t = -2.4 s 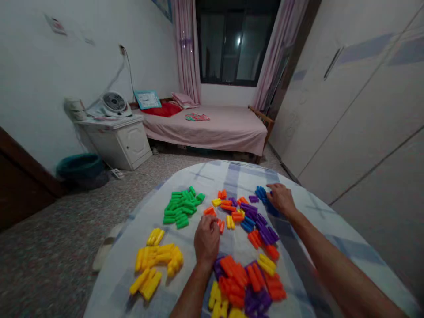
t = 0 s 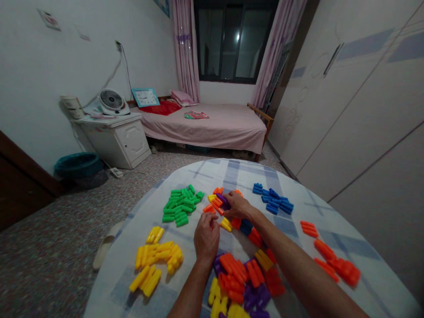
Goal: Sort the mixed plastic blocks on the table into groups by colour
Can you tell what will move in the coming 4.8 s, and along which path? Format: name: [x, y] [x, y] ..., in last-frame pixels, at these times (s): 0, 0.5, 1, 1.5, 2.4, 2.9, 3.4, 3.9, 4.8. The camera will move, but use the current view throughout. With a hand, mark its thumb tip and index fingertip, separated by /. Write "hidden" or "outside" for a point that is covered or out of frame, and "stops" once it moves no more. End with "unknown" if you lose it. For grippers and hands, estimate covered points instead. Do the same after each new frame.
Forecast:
purple plastic block: [223, 201] [225, 202] [232, 193] hidden hidden hidden hidden hidden hidden
blue plastic blocks: [246, 227] [246, 227] [246, 227] [246, 227] [246, 227] [246, 227] [246, 227] [250, 222] [257, 214]
left hand: [214, 222]/[220, 218] [214, 222]/[220, 219] [214, 223]/[220, 219] [214, 221]/[219, 218] [224, 230]/[223, 219] [225, 210]/[225, 205] [228, 193]/[228, 191] [250, 226]/[256, 225] [256, 212]/[261, 206]
right hand: [226, 215]/[221, 198] [229, 211]/[222, 199] [238, 200]/[232, 194] [264, 230]/[257, 221] [287, 241]/[281, 232] [287, 240]/[280, 232] [286, 240]/[278, 233] stops

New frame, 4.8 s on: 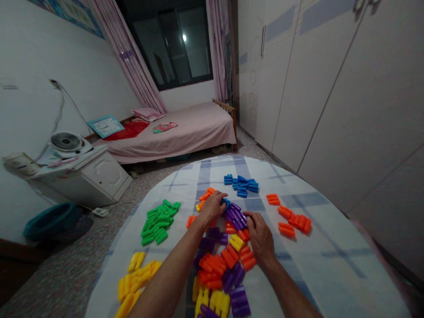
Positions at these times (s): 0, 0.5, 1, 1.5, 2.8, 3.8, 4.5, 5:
blue plastic blocks: [226, 204] [227, 206] [227, 207] [223, 195] [226, 188] stops
small bunch of yellow blocks: [212, 207] [212, 207] [212, 207] [212, 207] [212, 207] [215, 206] [219, 201] [181, 204]
left hand: [224, 203]/[228, 196] [224, 209]/[227, 202] [225, 211]/[224, 203] [223, 195]/[222, 192] [195, 236]/[196, 231] [213, 209]/[215, 199] [218, 206]/[222, 203] [187, 205]/[188, 202]

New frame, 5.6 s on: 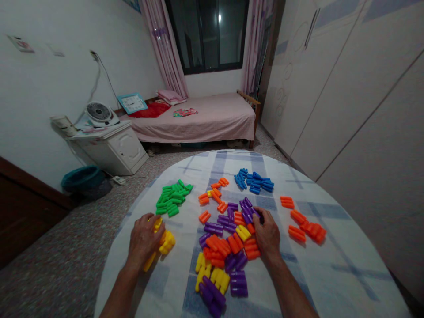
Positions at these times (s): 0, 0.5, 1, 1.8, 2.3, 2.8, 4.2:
small bunch of yellow blocks: [158, 224] [156, 229] [152, 236] stops
yellow plastic block: [210, 193] [210, 193] [210, 193] [151, 213] [157, 227] [166, 233] [166, 233]
left hand: [162, 224]/[161, 218] [171, 216]/[169, 211] [212, 196]/[214, 193] [153, 215]/[153, 208] [159, 216]/[160, 217] [168, 223]/[169, 219] [195, 216]/[197, 211]

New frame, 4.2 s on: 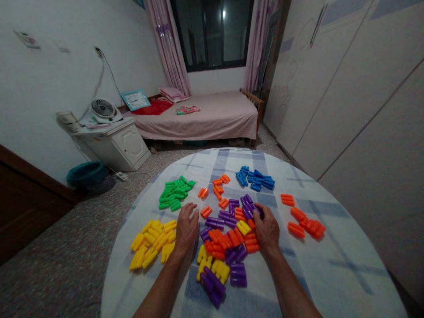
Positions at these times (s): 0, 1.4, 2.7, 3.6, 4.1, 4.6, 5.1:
large bunch of yellow blocks: [212, 265] [217, 270] [144, 251] [150, 261] stops
yellow three-tube block: [243, 227] [243, 227] [243, 227] [243, 227] [248, 229] [184, 214] [170, 226]
left hand: [197, 210]/[199, 206] [220, 277]/[219, 262] [156, 233]/[154, 228] [198, 229]/[200, 220] [251, 236]/[247, 227] [187, 217]/[185, 208] [145, 221]/[147, 216]

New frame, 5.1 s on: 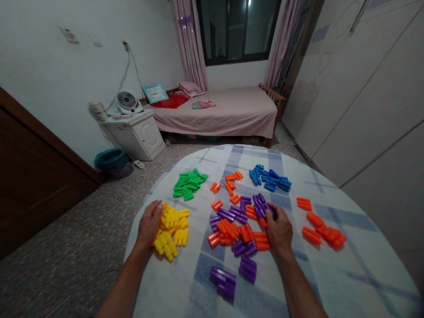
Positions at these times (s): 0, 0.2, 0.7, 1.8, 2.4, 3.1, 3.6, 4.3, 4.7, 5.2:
orange plastic block: [215, 187] [215, 187] [215, 187] [217, 187] [226, 192] [227, 189] hidden hidden hidden hidden
bunch of purple blocks: [260, 205] [260, 205] [260, 205] [260, 205] [260, 205] [242, 201] [229, 198] [223, 193] [233, 200] [228, 195]
orange plastic block: hidden hidden hidden [263, 224] [263, 224] hidden hidden [238, 207] [295, 222] [310, 236]
left hand: [162, 206]/[163, 202] [162, 205]/[164, 203] [172, 199]/[170, 192] [222, 200]/[220, 187] [221, 191]/[224, 188] [222, 192]/[224, 191] [228, 198]/[231, 197] [221, 190]/[222, 190] [226, 195]/[229, 193] [217, 189]/[222, 189]

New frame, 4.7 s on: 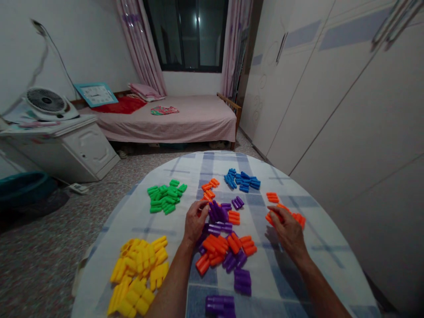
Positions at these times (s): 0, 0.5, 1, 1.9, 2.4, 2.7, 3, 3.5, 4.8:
orange plastic block: [272, 217] [284, 226] [285, 227] [285, 227] [285, 227] [285, 227] [285, 227] [280, 218] [289, 213]
orange three-tube block: [287, 228] [287, 228] [287, 228] [287, 228] [287, 228] [287, 228] [286, 244] [283, 225] [283, 225]
bunch of orange blocks: [248, 246] [248, 246] [248, 241] [236, 217] [289, 195] [290, 204] [296, 203] stops
left hand: [208, 207]/[210, 204] [197, 202]/[202, 201] [196, 202]/[202, 203] stops
right hand: [271, 214]/[267, 208] [280, 224]/[276, 213] [249, 245]/[242, 235] [233, 221]/[232, 212] [286, 198]/[285, 190] [286, 203]/[283, 198] [280, 230]/[282, 210] [271, 222]/[274, 204] [232, 212]/[226, 202]

